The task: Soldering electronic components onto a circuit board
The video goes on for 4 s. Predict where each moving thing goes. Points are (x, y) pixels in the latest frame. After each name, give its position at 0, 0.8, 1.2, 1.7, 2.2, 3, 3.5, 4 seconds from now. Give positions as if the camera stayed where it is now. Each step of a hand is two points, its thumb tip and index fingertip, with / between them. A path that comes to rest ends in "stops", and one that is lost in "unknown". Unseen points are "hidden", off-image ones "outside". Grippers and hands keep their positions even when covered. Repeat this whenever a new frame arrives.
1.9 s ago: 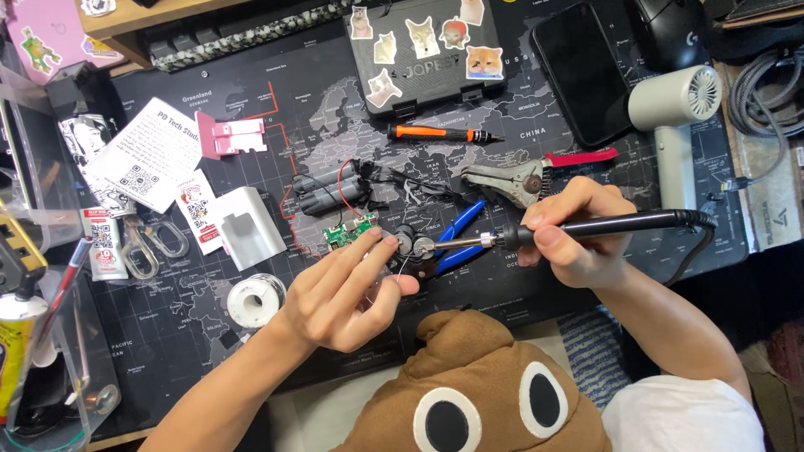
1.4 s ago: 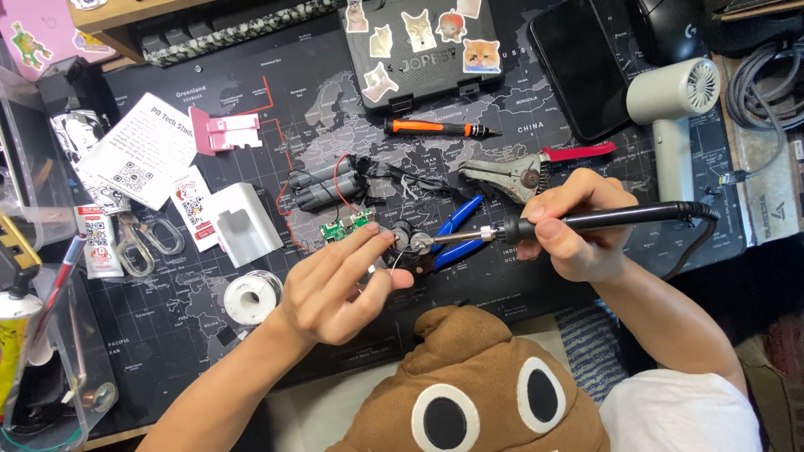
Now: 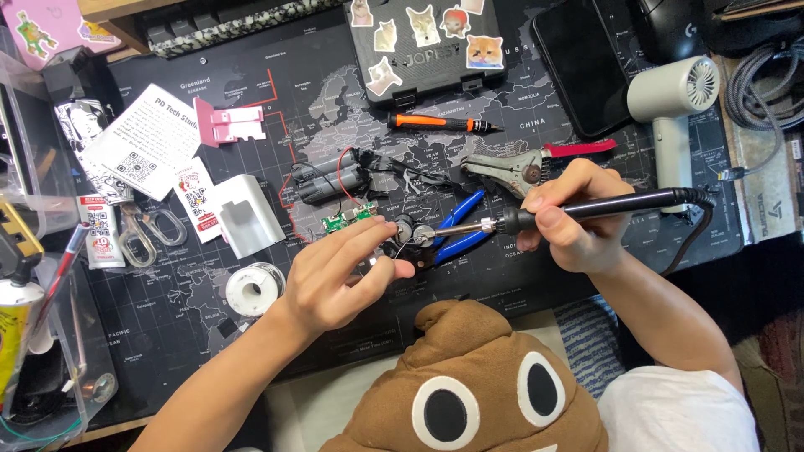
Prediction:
left hand: (411, 260)/(387, 265) (414, 259)/(390, 265) (416, 258)/(392, 264) (418, 260)/(395, 264) (422, 260)/(402, 261) stops

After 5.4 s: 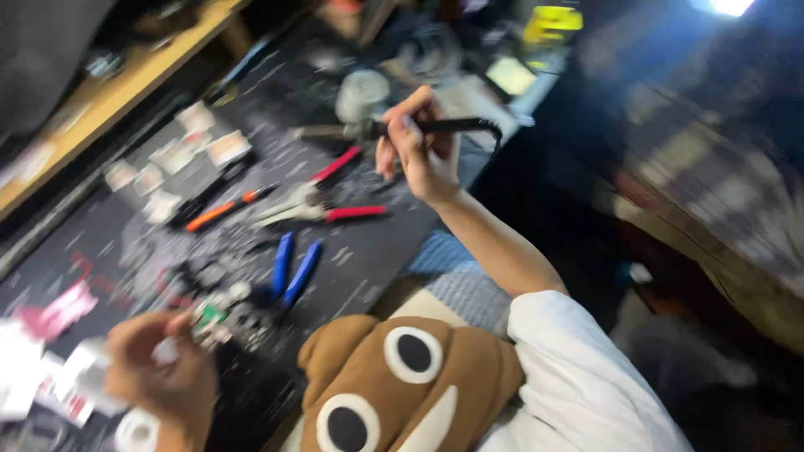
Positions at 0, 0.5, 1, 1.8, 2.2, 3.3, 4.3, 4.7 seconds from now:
black soldering iron: (396, 128) (602, 59) (535, 52) stops
left hand: (175, 313)/(170, 321) (146, 318)/(89, 325) (247, 305)/(173, 299) (234, 298)/(212, 290) (227, 300)/(209, 290) (227, 297)/(210, 289) (231, 309)/(206, 282) (241, 298)/(220, 290)
right hand: (398, 116)/(394, 122) (574, 37)/(572, 50) (506, 59)/(521, 54) (252, 292)/(235, 283) (251, 292)/(234, 284) (252, 290)/(236, 283) (261, 284)/(230, 256) (265, 298)/(254, 276)

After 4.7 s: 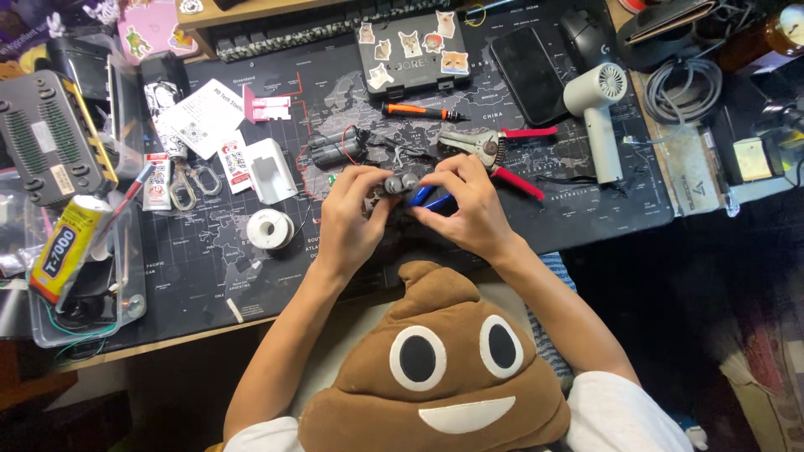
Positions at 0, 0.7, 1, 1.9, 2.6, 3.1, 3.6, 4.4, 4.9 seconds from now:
dark gray battery pack: (400, 186) (405, 200) (404, 196) (379, 179) (395, 178) (387, 180) (389, 188) stops
left hand: (395, 192)/(392, 173) (407, 211)/(401, 205) (408, 211)/(397, 204) (388, 188)/(367, 181) (397, 196)/(373, 180) (389, 191)/(370, 167) (396, 200)/(371, 179) (346, 217)/(345, 218) (353, 230)/(325, 208)
right hand: (412, 205)/(420, 182) (419, 225)/(421, 222) (416, 217)/(420, 217) (425, 229)/(427, 224) (436, 160)/(432, 174) (427, 167)/(426, 160) (434, 164)/(433, 162) (432, 179)/(432, 181) (418, 182)/(427, 150)

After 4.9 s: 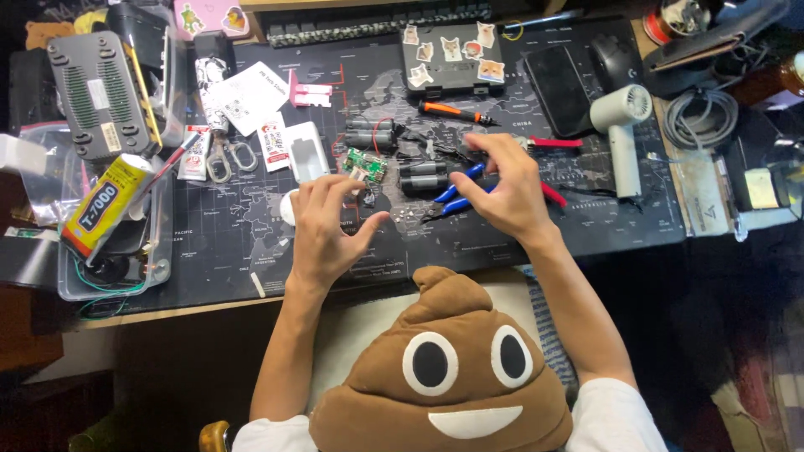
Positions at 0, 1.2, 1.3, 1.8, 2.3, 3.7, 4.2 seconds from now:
left hand: (385, 212)/(362, 187) (306, 102)/(302, 121) (282, 92)/(280, 121) (313, 137)/(319, 127) (372, 193)/(341, 160) (380, 185)/(342, 159) (380, 185)/(347, 154)
right hand: (453, 171)/(465, 141) (422, 81)/(410, 85) (416, 77)/(404, 78) (457, 77)/(445, 37) (423, 119)/(407, 112) (418, 124)/(409, 123) (400, 163)/(385, 165)

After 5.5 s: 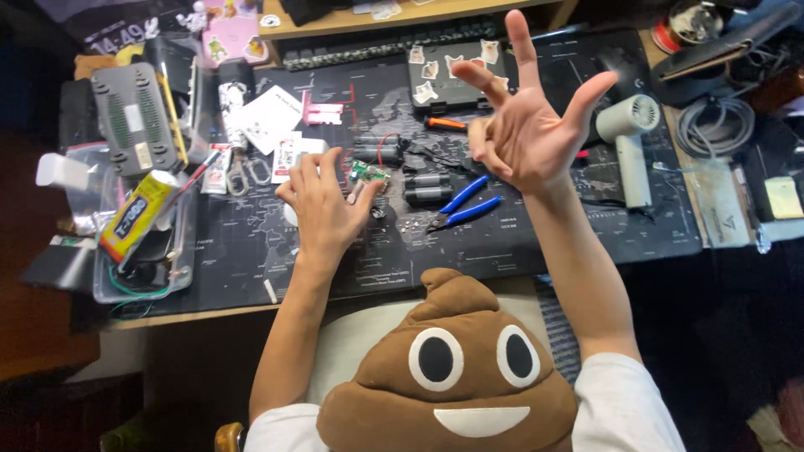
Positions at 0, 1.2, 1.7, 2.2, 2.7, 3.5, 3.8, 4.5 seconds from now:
gray battery pack with red wire: (378, 151) (378, 151) (378, 151) (363, 167) (351, 169) (347, 182) stops
black tape scraps: (422, 152) (422, 152) (422, 152) (422, 152) (422, 152) (402, 157) (401, 161) (430, 60)
left hand: (380, 180)/(341, 155) (348, 171)/(340, 185) (328, 147)/(383, 127) (337, 184)/(372, 135) (341, 194)/(366, 127) (357, 193)/(355, 126) (382, 194)/(388, 186) (419, 212)/(417, 212)
right hand: (614, 82)/(515, 16) (505, 83)/(509, 120) (502, 79)/(512, 121) (474, 89)/(484, 133) (431, 118)/(423, 123) (398, 163)/(395, 161) (406, 173)/(401, 167) (426, 71)/(433, 60)

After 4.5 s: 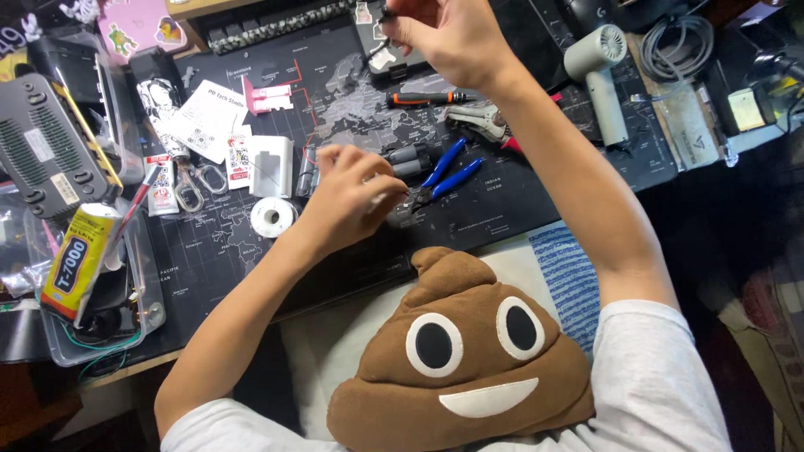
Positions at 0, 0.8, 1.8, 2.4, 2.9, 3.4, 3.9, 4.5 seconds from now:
white solder wire spool: (273, 217) (273, 217) (273, 217) (273, 217) (267, 223) (268, 219) (274, 233) (281, 237)
black tape scraps: (387, 15) (279, 104) (326, 67) (332, 102) stops
left hand: (406, 190)/(404, 190) (287, 98)/(286, 90) (275, 148)/(271, 143) (235, 207)/(218, 191) (246, 240)/(242, 239) (268, 280)/(269, 264) (338, 281)/(333, 274) (302, 255)/(271, 227)
right hand: (385, 29)/(391, 15) (293, 114)/(279, 113) (329, 71)/(318, 63) (336, 61)/(336, 8) (272, 252)/(255, 208) (266, 244)/(279, 212) (270, 262)/(284, 219) (307, 248)/(305, 246)

